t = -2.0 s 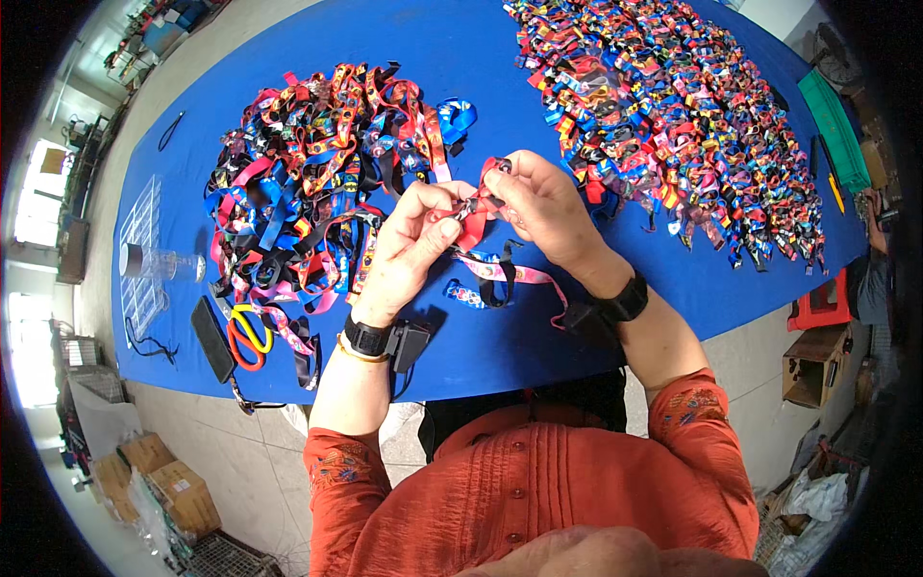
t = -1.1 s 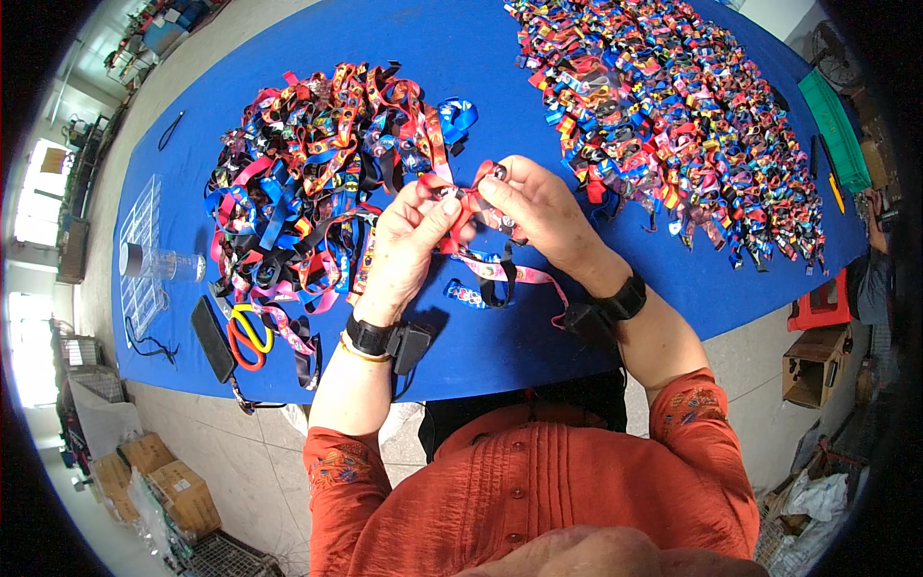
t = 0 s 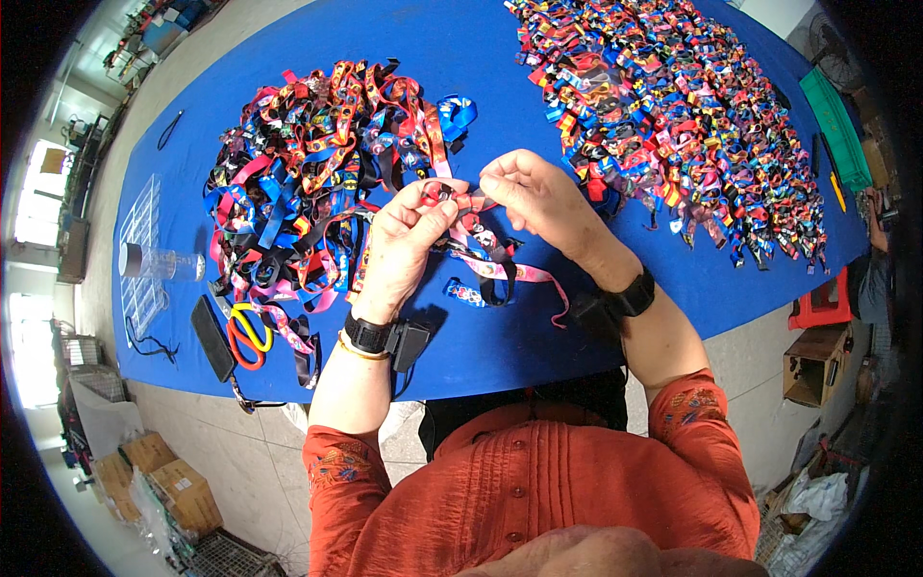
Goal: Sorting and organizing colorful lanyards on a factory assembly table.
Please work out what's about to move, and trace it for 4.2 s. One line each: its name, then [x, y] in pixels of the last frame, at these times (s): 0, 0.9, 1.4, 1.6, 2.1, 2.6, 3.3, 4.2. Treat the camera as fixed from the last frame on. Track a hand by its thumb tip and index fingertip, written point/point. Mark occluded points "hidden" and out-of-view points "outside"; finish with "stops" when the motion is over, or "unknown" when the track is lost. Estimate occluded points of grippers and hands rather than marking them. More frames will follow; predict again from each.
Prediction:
red patterned lanyard: [464, 209] [478, 226] [469, 213] [460, 195] [431, 180] [396, 295] [492, 304] [506, 299]
pink patterned lanyard: [509, 271] [509, 271] [509, 271] [509, 271] [486, 270] [453, 206] [458, 195] [458, 195]
blue patterned lanyard: [470, 294] [470, 294] [470, 294] [470, 294] [473, 290] [426, 221] [444, 236] [444, 236]
left hand: [452, 202]/[460, 184] [480, 234]/[488, 232] [464, 214]/[462, 219] [446, 196]/[445, 206] [422, 179]/[419, 191] [394, 293]/[392, 304] [493, 301]/[489, 308] [501, 339]/[503, 300]
right hand: [485, 185]/[488, 186] [478, 205]/[477, 207] [487, 188]/[484, 189] [484, 203]/[480, 187] [498, 275]/[500, 252] [443, 170]/[443, 135] [511, 287]/[515, 283] [536, 335]/[532, 314]

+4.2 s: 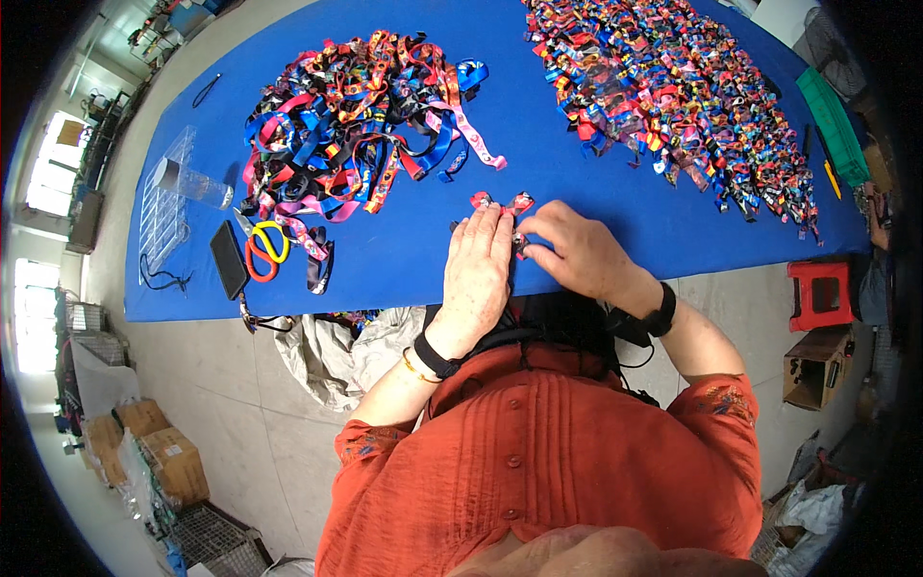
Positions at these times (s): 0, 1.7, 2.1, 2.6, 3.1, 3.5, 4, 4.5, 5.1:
right hand: [534, 247]/[530, 226] [491, 199]/[499, 190] [489, 202]/[492, 198] [488, 198]/[492, 196] [531, 193]/[526, 182] [530, 204]/[529, 186] [534, 201]/[533, 190] [546, 202]/[541, 184] [544, 268]/[536, 256]

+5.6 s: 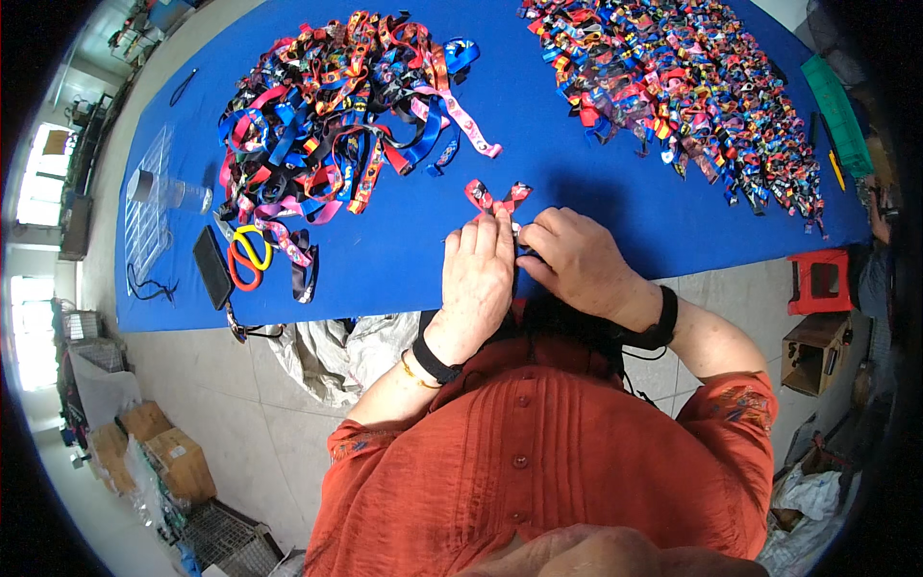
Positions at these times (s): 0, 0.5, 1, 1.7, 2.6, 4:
left hand: [503, 253]/[499, 208] [499, 256]/[505, 208] [498, 257]/[501, 211] [501, 261]/[499, 216] [467, 290]/[474, 244] [512, 258]/[512, 222]
right hand: [532, 258]/[532, 244] [543, 271]/[539, 263] [523, 249]/[510, 221] [524, 250]/[506, 211] [517, 260]/[506, 210] [560, 280]/[552, 257]

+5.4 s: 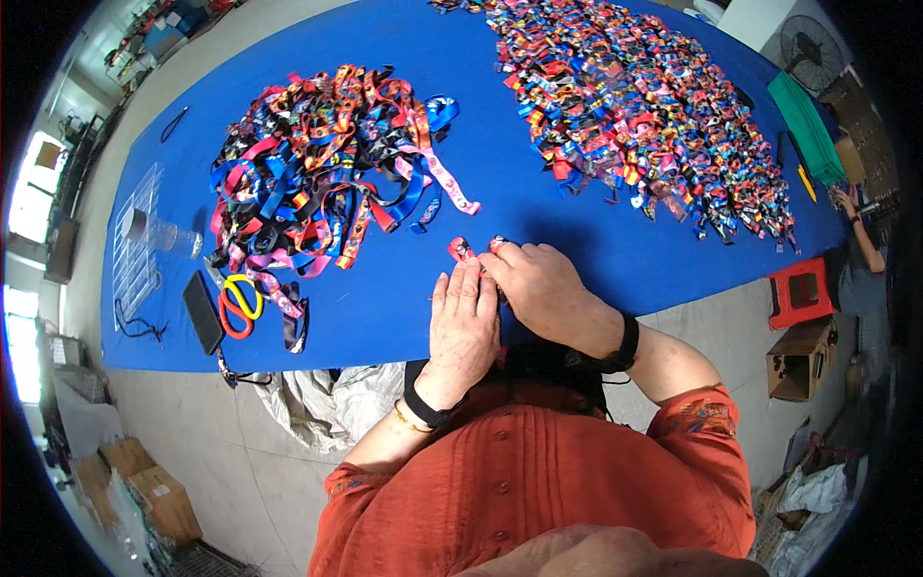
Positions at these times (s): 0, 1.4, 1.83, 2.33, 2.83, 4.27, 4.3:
left hand: [489, 309]/[488, 273] [493, 312]/[490, 272] [491, 311]/[490, 271] [493, 311]/[490, 271] [470, 323]/[482, 288] [445, 314]/[447, 299] [445, 314]/[447, 299]
right hand: [505, 282]/[492, 262] [497, 266]/[466, 243] [521, 278]/[490, 259] [519, 284]/[498, 257] [554, 301]/[525, 272] [591, 285]/[603, 276] [591, 285]/[602, 276]

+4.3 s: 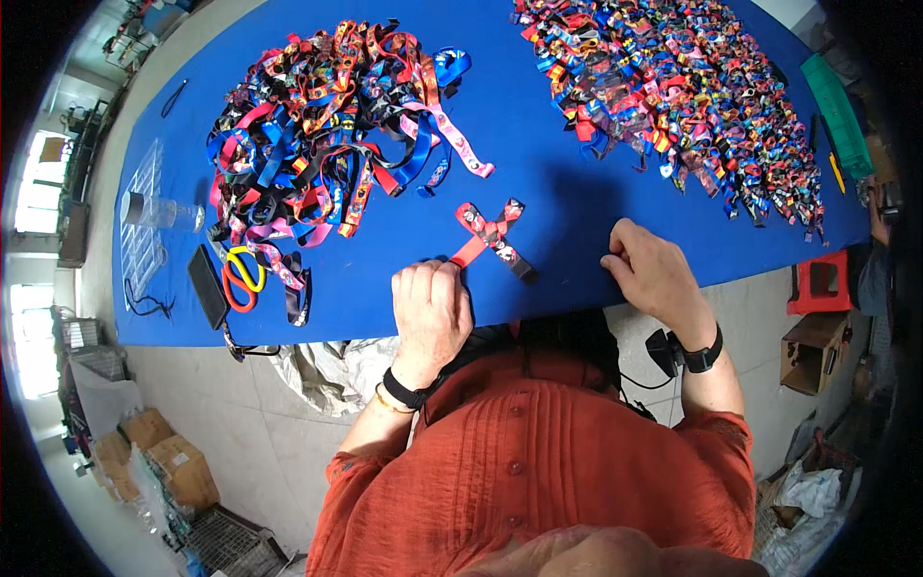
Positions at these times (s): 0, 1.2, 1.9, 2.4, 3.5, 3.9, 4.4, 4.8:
red patterned lanyard: [490, 235] [490, 233] [480, 253] [485, 283] [473, 247] [471, 245] [478, 226] [556, 92]
left hand: [455, 283]/[455, 269] [459, 276]/[450, 259] [472, 270]/[470, 250] [489, 292]/[471, 288] [475, 262]/[456, 262] [468, 258]/[454, 269] [467, 262]/[444, 243] [430, 285]/[383, 228]
right hand: [612, 259]/[625, 249] [502, 219]/[518, 205] [498, 255]/[496, 229] [515, 294]/[511, 276] [501, 257]/[501, 244] [510, 253]/[502, 231] [506, 226]/[508, 216] [575, 90]/[573, 87]

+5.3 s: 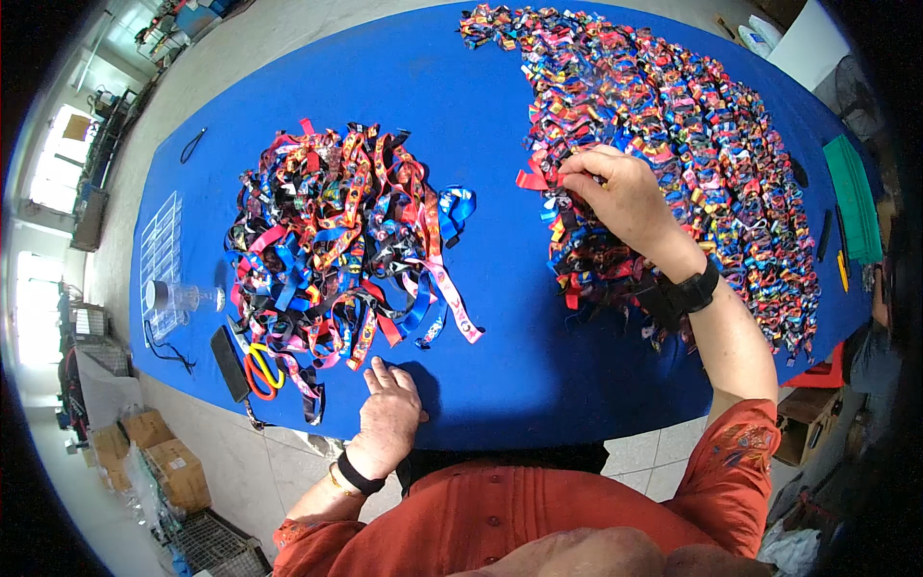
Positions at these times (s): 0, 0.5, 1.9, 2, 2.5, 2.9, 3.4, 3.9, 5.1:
red patterned lanyard: [548, 177] [551, 116] [486, 51] stops
left hand: [419, 418]/[390, 368] [420, 367]/[389, 350] [428, 365]/[404, 349] [427, 368]/[400, 350] stops
right hand: [571, 180]/[571, 173] [577, 124]/[578, 120] [494, 48]/[497, 50] [497, 47]/[499, 48] [503, 45]/[499, 37] [504, 43]/[500, 42] [503, 46]/[500, 40] [500, 38]/[501, 39] [501, 33]/[497, 35]

